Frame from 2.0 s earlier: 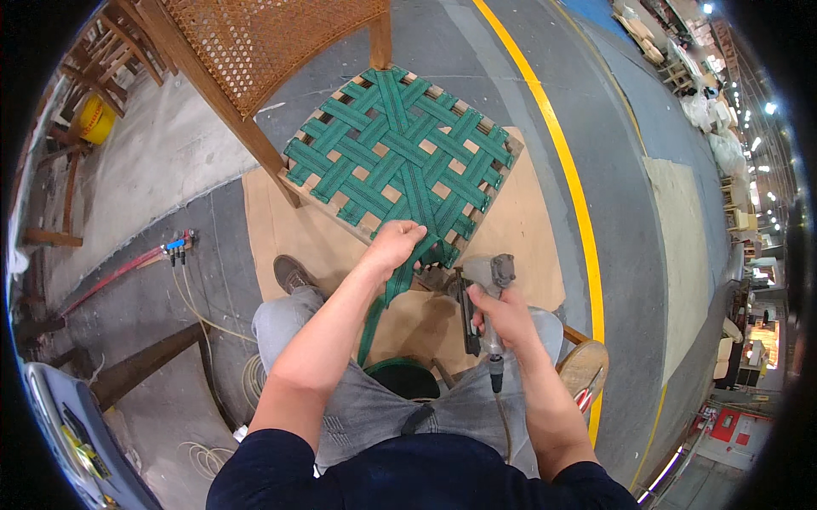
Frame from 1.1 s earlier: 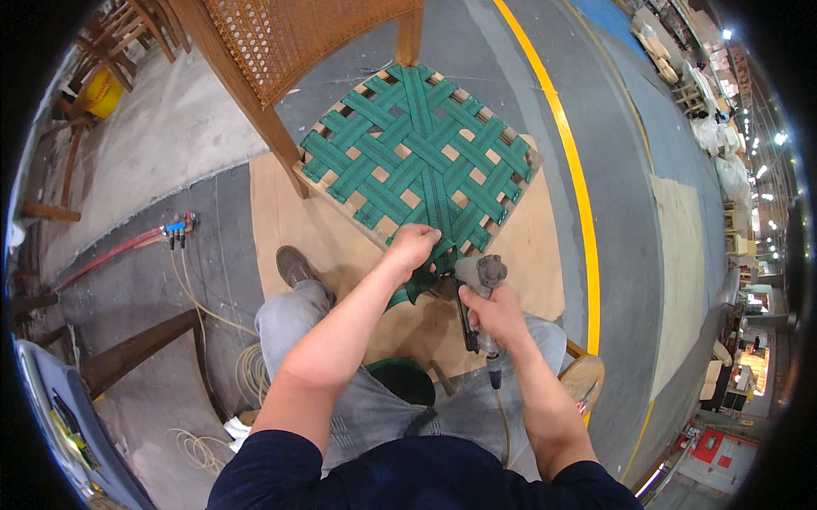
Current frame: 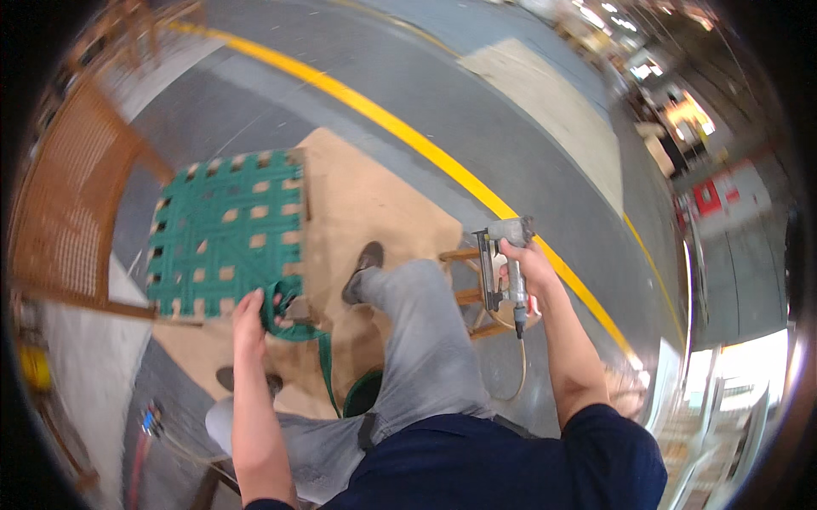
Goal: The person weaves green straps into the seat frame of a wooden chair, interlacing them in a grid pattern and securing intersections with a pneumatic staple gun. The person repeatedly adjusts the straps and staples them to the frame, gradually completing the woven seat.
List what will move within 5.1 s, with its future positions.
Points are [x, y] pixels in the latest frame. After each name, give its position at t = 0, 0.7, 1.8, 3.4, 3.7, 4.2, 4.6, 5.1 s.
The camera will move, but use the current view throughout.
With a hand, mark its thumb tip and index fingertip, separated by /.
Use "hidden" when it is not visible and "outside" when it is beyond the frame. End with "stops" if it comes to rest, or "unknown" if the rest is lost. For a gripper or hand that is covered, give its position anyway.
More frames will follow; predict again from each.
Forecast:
wooden chair with cane back: [179, 236] [179, 236] [179, 236] [179, 236] [179, 241] [206, 245] [236, 250] [212, 253]
gray pneumatic staple gun: [503, 259] [513, 277] [519, 284] stops
red-handled scissors: [531, 306] hidden [319, 319] hidden hidden hidden [542, 316] [542, 316]
long green webbing strap: [283, 324] [303, 335] [274, 368] [320, 333] [318, 336] [272, 394] [322, 393] [277, 357]
left hand: [259, 288]/[267, 289] [260, 288]/[273, 299] [254, 324]/[263, 325] [326, 343]/[334, 342] [325, 343]/[335, 343] [274, 403]/[279, 401] [310, 392]/[318, 388] [225, 340]/[226, 337]
right hand: [497, 241]/[498, 245] [522, 276]/[526, 278] [329, 323]/[313, 297] [336, 162]/[343, 158] [286, 168]/[306, 180] [330, 245]/[349, 257] [353, 277]/[367, 273] [350, 366]/[355, 364]

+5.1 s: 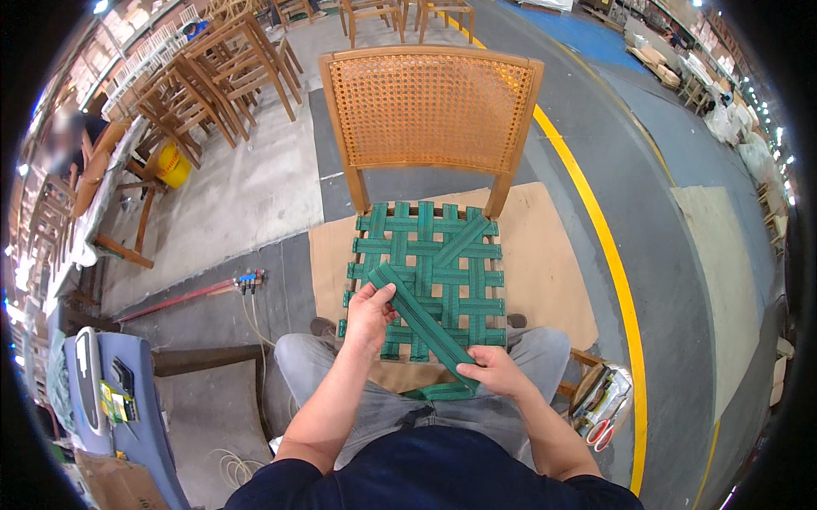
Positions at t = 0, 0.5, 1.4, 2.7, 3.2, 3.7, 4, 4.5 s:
long green webbing strap: [421, 321] [463, 312] [428, 281] [428, 300] [438, 297] [414, 289] [409, 286] [417, 285]
left hand: [396, 283]/[399, 281] [431, 285]/[424, 285] [414, 273]/[415, 281] [431, 346]/[415, 344] [483, 332]/[478, 329] [404, 274]/[396, 264] [392, 278]/[399, 279] [401, 270]/[397, 267]
right hand: [461, 367]/[464, 368] [497, 328]/[505, 320] [448, 261]/[422, 277] [420, 239]/[417, 232] [435, 234]/[434, 226] [415, 266]/[413, 253] [412, 273]/[410, 261] [412, 265]/[409, 258]

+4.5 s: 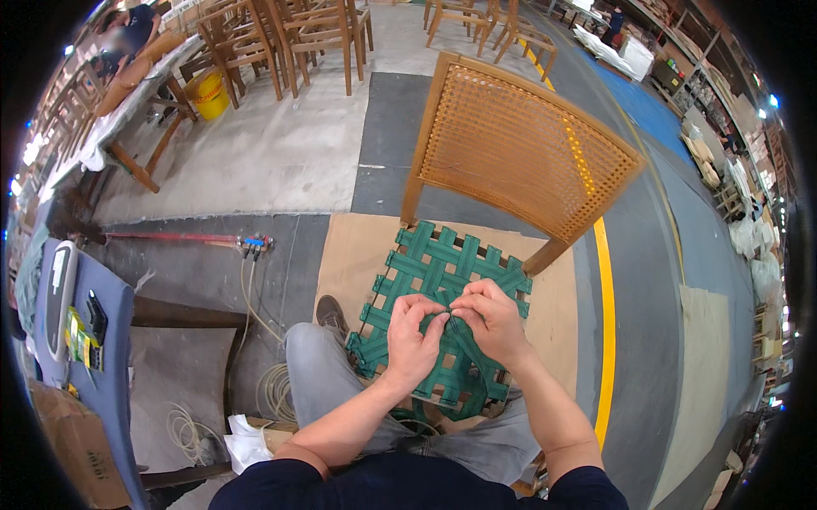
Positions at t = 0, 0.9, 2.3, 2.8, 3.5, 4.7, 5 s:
gray pneumatic staple gun: hidden hidden [528, 273] [423, 224] [411, 228] [607, 374] [595, 465]
long green webbing strap: [454, 331] [438, 292] [443, 302] [458, 298] [456, 302] [425, 312] [425, 312]
left hand: [442, 311]/[438, 305] [414, 254]/[410, 238] [414, 256]/[410, 238] [418, 258]/[415, 239] [419, 259]/[417, 257] [418, 283]/[419, 280] [429, 387]/[422, 399]
right hand: [456, 310]/[456, 303] [414, 231]/[416, 227] [528, 297]/[535, 285] [421, 235]/[429, 233] [413, 239]/[422, 240] [576, 364]/[575, 365] [593, 450]/[584, 452]

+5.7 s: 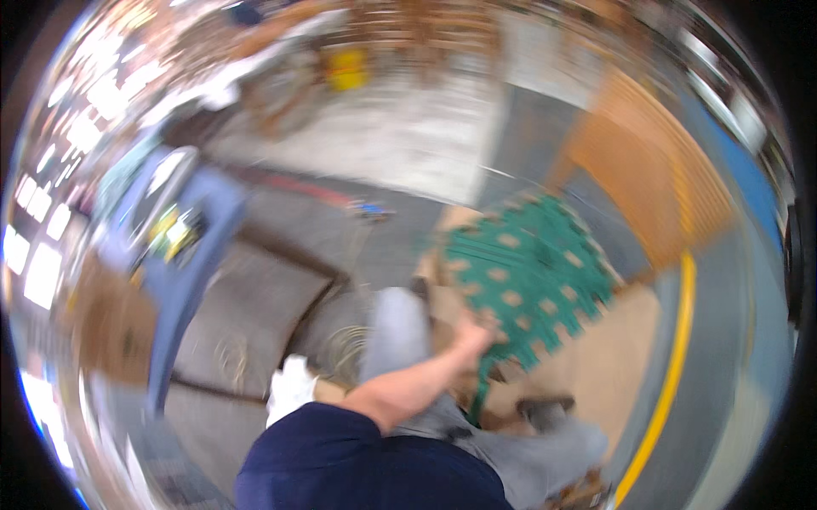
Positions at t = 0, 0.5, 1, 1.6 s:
wooden chair with cane back: [568, 249] [550, 259] [611, 229] [611, 229]
long green webbing strap: [495, 334] [535, 302] [537, 345] [551, 319]
left hand: [498, 319]/[477, 306] [539, 330]/[535, 327] [519, 431]/[515, 432] [524, 296]/[527, 314]
right hand: [612, 463]/[618, 458] [624, 411]/[622, 405] [556, 307]/[533, 312] [542, 339]/[532, 348]

